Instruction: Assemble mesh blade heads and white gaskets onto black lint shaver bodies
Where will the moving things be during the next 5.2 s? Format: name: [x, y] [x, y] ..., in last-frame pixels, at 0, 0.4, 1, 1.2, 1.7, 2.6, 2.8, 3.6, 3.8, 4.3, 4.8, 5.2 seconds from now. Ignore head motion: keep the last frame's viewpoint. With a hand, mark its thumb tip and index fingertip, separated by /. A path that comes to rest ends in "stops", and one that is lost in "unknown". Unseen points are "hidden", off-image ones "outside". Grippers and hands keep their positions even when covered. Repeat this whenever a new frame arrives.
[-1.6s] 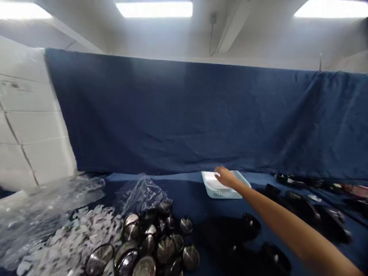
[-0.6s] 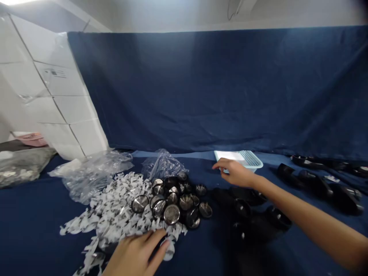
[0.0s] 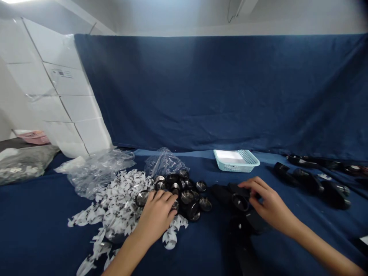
black lint shaver body: [243, 244] [243, 244] [243, 244] [243, 244] [237, 253] [238, 259] [238, 260] [237, 257] [238, 257] [237, 259] [234, 266] [233, 275]
round metal mesh blade head: [174, 205] [172, 205] [201, 216] [210, 233] [213, 242] [212, 232] [214, 232] [210, 234] stops
white plastic blade gasket: hidden hidden hidden hidden hidden hidden hidden hidden [184, 220] [186, 217] [216, 233] [230, 237]
left hand: [174, 208]/[179, 198] [173, 207]/[178, 198] [200, 217]/[205, 211] [208, 235]/[217, 234] [216, 242]/[219, 233] [215, 242]/[215, 214] [214, 242]/[219, 216] [191, 212]/[191, 207] [187, 218]/[188, 212] [183, 219]/[187, 213] [215, 235]/[212, 226] [228, 242]/[226, 238]
right hand: [254, 197]/[239, 188] [269, 217]/[262, 211] [252, 234]/[246, 217] [245, 242]/[238, 214] [238, 250]/[235, 222] [241, 257]/[236, 226] [242, 259]/[236, 227] [242, 259]/[234, 226] [242, 261]/[234, 227] [242, 263]/[235, 227] [241, 266]/[233, 231] outside/[229, 239]

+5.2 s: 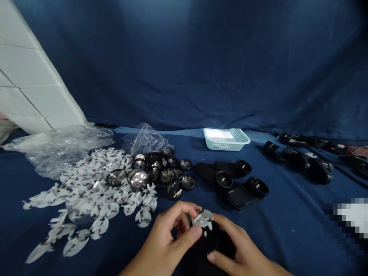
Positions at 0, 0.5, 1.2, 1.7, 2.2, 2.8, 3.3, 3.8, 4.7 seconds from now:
black lint shaver body: [206, 251] [207, 259] [214, 261] [217, 265] [217, 265] [218, 271] [219, 273] [221, 275] [219, 272]
white plastic blade gasket: [203, 220] [208, 225] [211, 227] [213, 234] [214, 233] [215, 243] [217, 242] [218, 241] [215, 243]
left hand: [199, 226]/[199, 221] [203, 239]/[203, 232] [209, 233]/[207, 228] [208, 248]/[210, 243] [204, 244]/[219, 240] [204, 253]/[219, 249] [208, 254]/[221, 248] [208, 262]/[220, 249] [216, 268]/[215, 237]
right hand: [211, 258]/[204, 220] [213, 252]/[213, 215] [218, 267]/[219, 210] [217, 263]/[219, 211] [218, 259]/[220, 208] [222, 270]/[214, 225] [221, 271]/[216, 216] stops

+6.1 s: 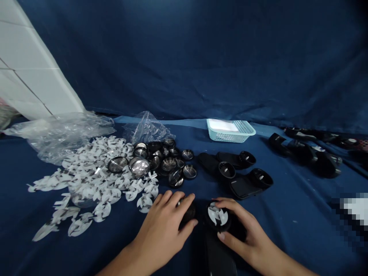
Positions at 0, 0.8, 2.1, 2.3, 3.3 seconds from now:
black lint shaver body: [220, 245] [219, 246] [212, 253] [210, 254] [210, 258]
round metal mesh blade head: [187, 212] [193, 211] [204, 218] [200, 213] [200, 218]
white plastic blade gasket: [218, 215] [219, 220] [220, 227] [215, 226] [216, 232]
left hand: [192, 218]/[196, 195] [194, 216]/[202, 195] [203, 231]/[202, 209] [197, 227]/[196, 208] [204, 251]/[204, 197]
right hand: [222, 233]/[217, 208] [225, 239]/[211, 217] [219, 246]/[218, 207] stops

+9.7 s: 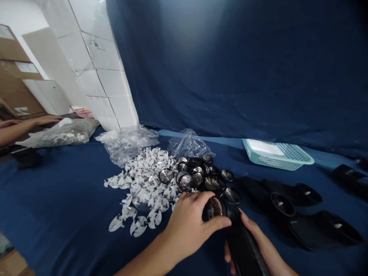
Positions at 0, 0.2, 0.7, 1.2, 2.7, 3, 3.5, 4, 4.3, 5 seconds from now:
black lint shaver body: [241, 241] [242, 242] [241, 242] [240, 241] [241, 249] [249, 257] [252, 267] [233, 262] [235, 262] [234, 249]
round metal mesh blade head: [215, 209] [216, 211] [217, 210] [214, 206] [222, 213] [227, 232] [228, 247] [218, 219] [218, 219] [217, 207]
left hand: [230, 226]/[221, 195] [231, 232]/[224, 191] [230, 226]/[224, 195] [228, 220]/[220, 190] [235, 228]/[229, 197] outside/[240, 216] outside/[249, 244] [217, 218]/[234, 219] [213, 204]/[233, 216] [234, 230]/[228, 194]
right hand: [238, 212]/[217, 219] [239, 213]/[221, 215] [238, 212]/[224, 209] [239, 214]/[226, 207] [240, 216]/[214, 232] [239, 224]/[224, 233] [237, 233]/[220, 229] [247, 240]/[214, 273] [244, 243]/outside [243, 232]/[228, 209]

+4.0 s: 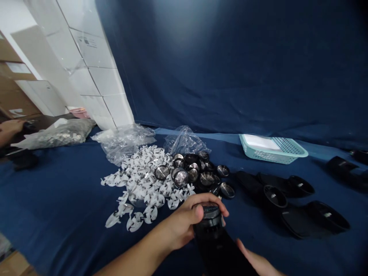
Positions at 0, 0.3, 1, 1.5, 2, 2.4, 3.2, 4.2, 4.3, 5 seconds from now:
black lint shaver body: [221, 251] [223, 252] [224, 240] [225, 240] [228, 240] [226, 239] [234, 233] [234, 250] [234, 251] [230, 249]
round metal mesh blade head: [208, 212] [208, 212] [208, 201] [209, 206] [211, 206] [208, 202] [211, 214] [219, 224] [220, 226] [216, 217]
left hand: [205, 211]/[224, 211] [202, 198]/[224, 209] [224, 222]/[220, 188] [222, 229]/[222, 193] [224, 226]/[222, 192] [225, 221]/[219, 191] [222, 225]/[217, 197] [226, 240]/[228, 204] [227, 242]/[230, 206] [225, 235]/[225, 200]
right hand: [236, 231]/[204, 263] [233, 234]/[207, 271] [233, 224]/[221, 203] [235, 226]/[223, 201] [236, 211]/[211, 217] [233, 211]/[213, 225] [238, 219]/[215, 216] [236, 224]/[218, 219] [237, 225]/[216, 219] [236, 224]/[219, 228]

